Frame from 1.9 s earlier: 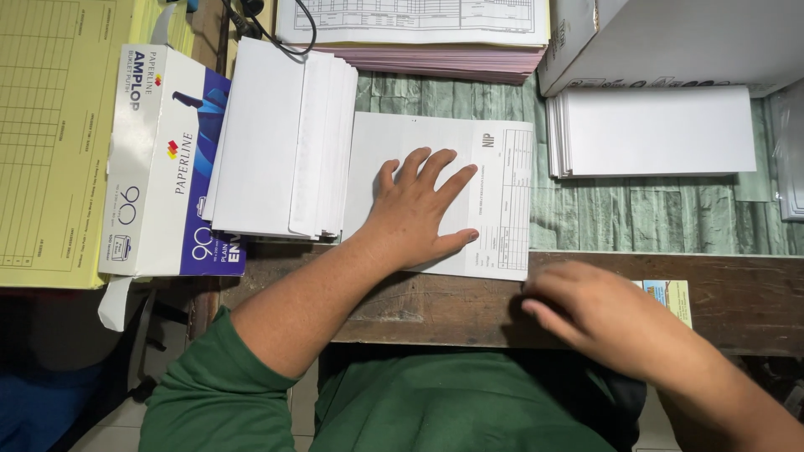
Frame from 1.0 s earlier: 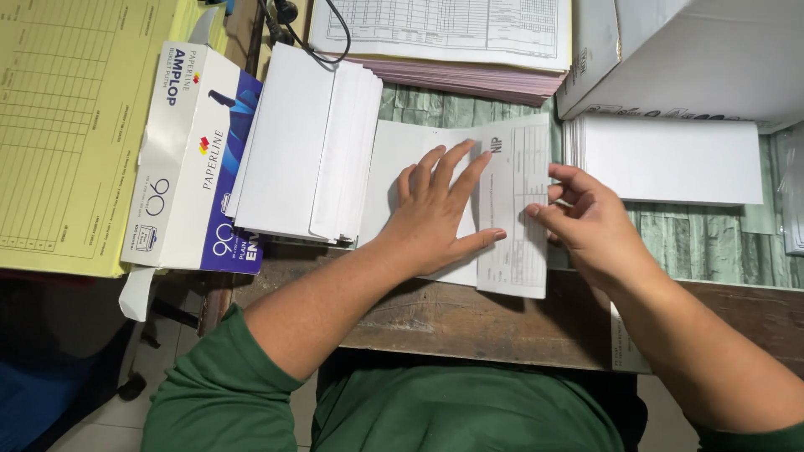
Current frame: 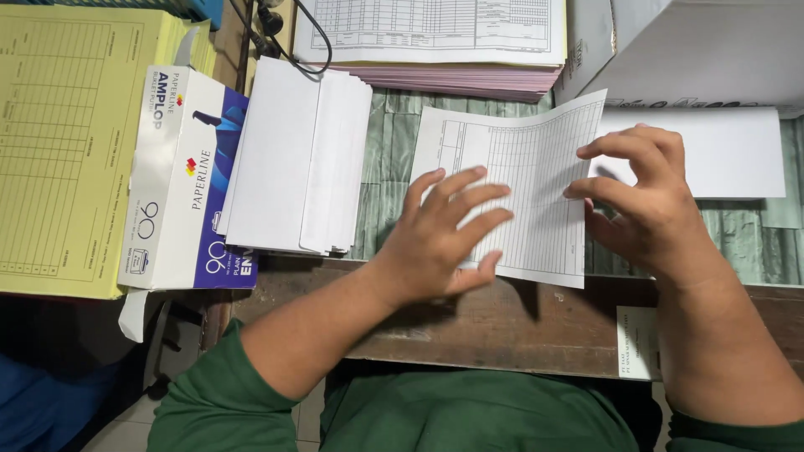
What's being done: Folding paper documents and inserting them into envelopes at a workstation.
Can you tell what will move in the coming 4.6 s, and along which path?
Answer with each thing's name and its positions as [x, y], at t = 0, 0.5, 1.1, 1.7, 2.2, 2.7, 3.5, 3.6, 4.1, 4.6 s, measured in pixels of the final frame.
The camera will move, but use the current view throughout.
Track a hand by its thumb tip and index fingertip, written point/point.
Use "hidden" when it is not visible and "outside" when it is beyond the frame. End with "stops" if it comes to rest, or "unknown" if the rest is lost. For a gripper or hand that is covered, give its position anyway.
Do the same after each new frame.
white printed paper form: [505, 195] [489, 207] [473, 207] [475, 209] [509, 156] [471, 178] [491, 193] [491, 192] [488, 203] [487, 214]
left hand: [499, 255]/[506, 218] [482, 249]/[480, 196] [472, 245]/[476, 186] [478, 293]/[479, 183] [503, 250]/[477, 185] [407, 134]/[437, 137] [461, 187]/[480, 175] [465, 202]/[479, 185] [477, 269]/[469, 202] [481, 300]/[475, 161]
right hand: [588, 189]/[576, 190] [545, 206]/[527, 189] [503, 236]/[486, 219] [504, 207]/[507, 153] [541, 178]/[556, 150] [522, 205]/[516, 210] [528, 223]/[496, 216] [526, 218]/[501, 214] [506, 216]/[498, 178] [502, 238]/[490, 203]

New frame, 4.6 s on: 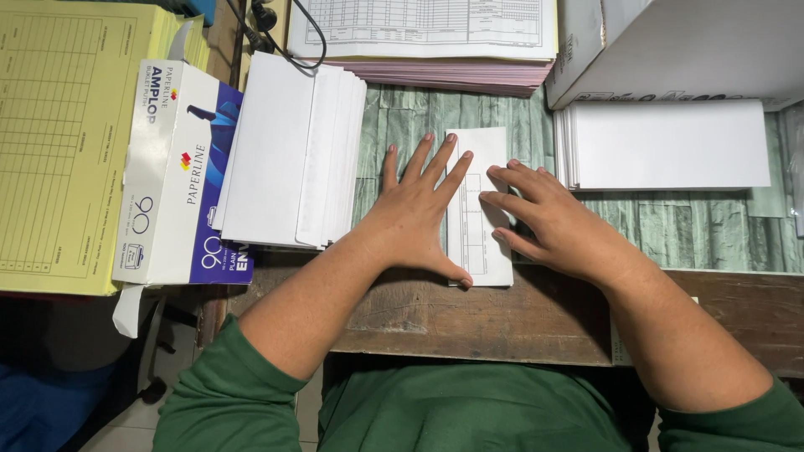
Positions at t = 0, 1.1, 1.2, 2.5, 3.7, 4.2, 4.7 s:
white printed paper form: [480, 207] [490, 167] [490, 166] [471, 126] stops
white envelope: [672, 144] [639, 137] [649, 127] [506, 211] [476, 226] [495, 238] [540, 146]
left hand: [475, 291]/[467, 155] [489, 236]/[487, 181] [492, 235]/[489, 177] [456, 194]/[482, 185] [473, 213]/[453, 227] [468, 203]/[494, 200] [474, 205]/[477, 165]
right hand: [495, 231]/[482, 197] [687, 162]/[673, 137] [694, 151]/[687, 124] [554, 173]/[588, 124] [497, 247]/[478, 202] [515, 229]/[525, 235] [552, 202]/[569, 201]

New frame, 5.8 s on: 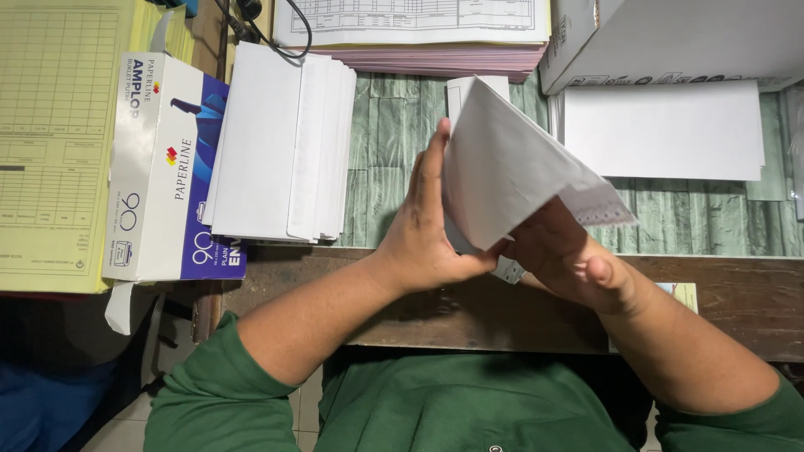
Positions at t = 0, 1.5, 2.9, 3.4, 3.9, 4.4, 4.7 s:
white printed paper form: [465, 94] [503, 167] [567, 158] [607, 134] [474, 183] [450, 209] [450, 210]
white envelope: [515, 169] [424, 122] [417, 111] [426, 121] [445, 63] [463, 94] [466, 99]
left hand: [504, 258]/[438, 134] [432, 158]/[337, 72] [422, 142]/[325, 74] [430, 155]/[337, 83] [451, 155]/[383, 93] [452, 169]/[394, 94] [461, 183]/[402, 95]
right hand: [591, 268]/[521, 179] [479, 231]/[501, 203] [631, 159]/[633, 142] [679, 147]/[690, 125] [537, 197]/[553, 182] [497, 247]/[470, 178] [471, 236]/[513, 141]

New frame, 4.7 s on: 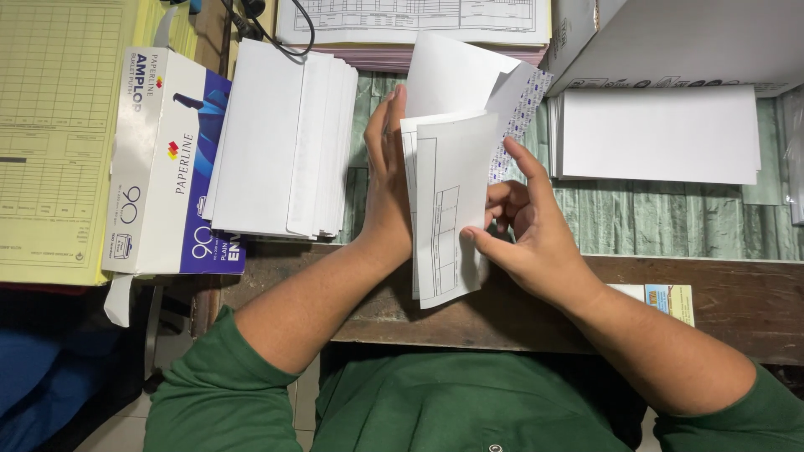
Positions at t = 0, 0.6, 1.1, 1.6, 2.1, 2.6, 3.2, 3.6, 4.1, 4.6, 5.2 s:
white printed paper form: [447, 207] [573, 154] [551, 129] [545, 143] [533, 146] [540, 145] [531, 161] [532, 159] [536, 161] [537, 164] [521, 156]
white envelope: [465, 98] [451, 136] [441, 132] [450, 125] [452, 123] [453, 116] [457, 118] [458, 117] [474, 126] [486, 147] [482, 147]
left hand: [459, 181]/[401, 94] [448, 172]/[380, 88] [449, 170]/[375, 89] [468, 182]/[383, 91] [473, 188]/[394, 97] [472, 185]/[393, 94] [475, 189]/[398, 97] [473, 188]/[395, 96] [478, 184]/[395, 93] [442, 156]/[439, 117] [437, 155]/[444, 120]
right hand: [468, 234]/[511, 141] [592, 189]/[581, 173] [537, 175]/[541, 142] [521, 203]/[559, 123] [514, 190]/[542, 124] [528, 188]/[555, 123] [524, 194]/[544, 126] [523, 194]/[546, 125] [529, 192]/[545, 128] [544, 177]/[559, 118] [534, 187]/[552, 129]

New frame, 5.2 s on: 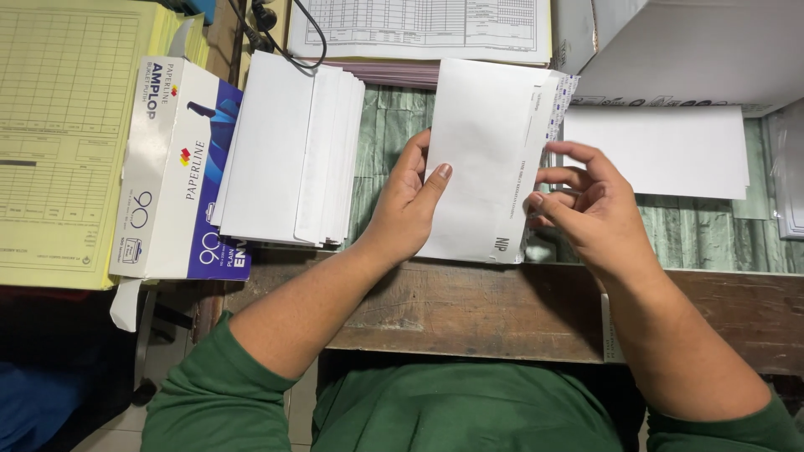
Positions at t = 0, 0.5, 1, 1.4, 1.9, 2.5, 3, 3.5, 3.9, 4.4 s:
white envelope: [487, 161] [493, 173] [476, 171] [466, 190] [461, 122] [274, 148] [273, 136] [291, 132] [305, 138] [306, 139]
stack of white envelopes: [291, 151] [291, 151] [291, 151] [291, 151] [291, 151] [291, 151] [291, 151] [299, 155] [309, 154] [315, 159]
left hand: [445, 167]/[452, 134] [482, 192]/[465, 141] [455, 178]/[450, 152] [455, 184]/[457, 162] [484, 304]/[455, 306] [463, 323]/[453, 314] [376, 201]/[362, 212] [348, 144]/[258, 82] [355, 140]/[260, 74] [364, 154]/[267, 77]
right hand: [537, 199]/[554, 145] [519, 221]/[523, 171] [566, 192]/[554, 153] [497, 207]/[493, 195] [473, 110]/[480, 115] [314, 187]/[288, 178] [324, 203]/[303, 171] [363, 152]/[347, 99] [361, 150]/[345, 99] [358, 158]/[347, 99]

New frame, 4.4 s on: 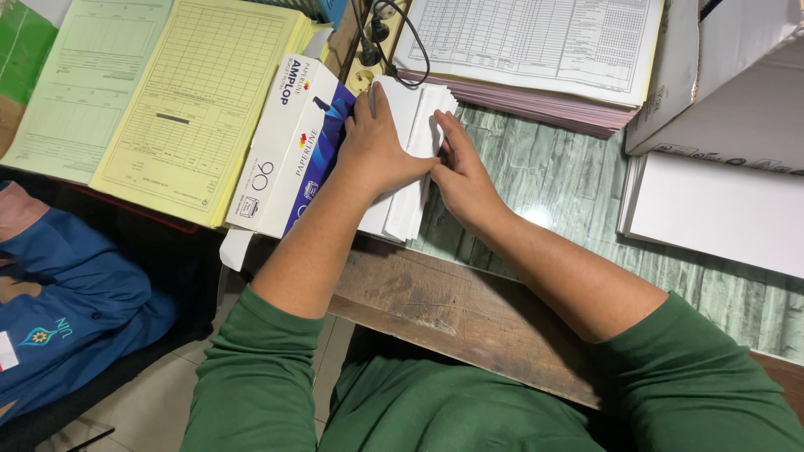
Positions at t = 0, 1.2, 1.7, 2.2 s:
left hand: [440, 163]/[373, 83] [431, 156]/[403, 89] [436, 166]/[424, 106] [440, 164]/[418, 105]
right hand: [434, 166]/[437, 111] [433, 172]/[427, 116] [438, 172]/[433, 117] [560, 122]/[546, 89]

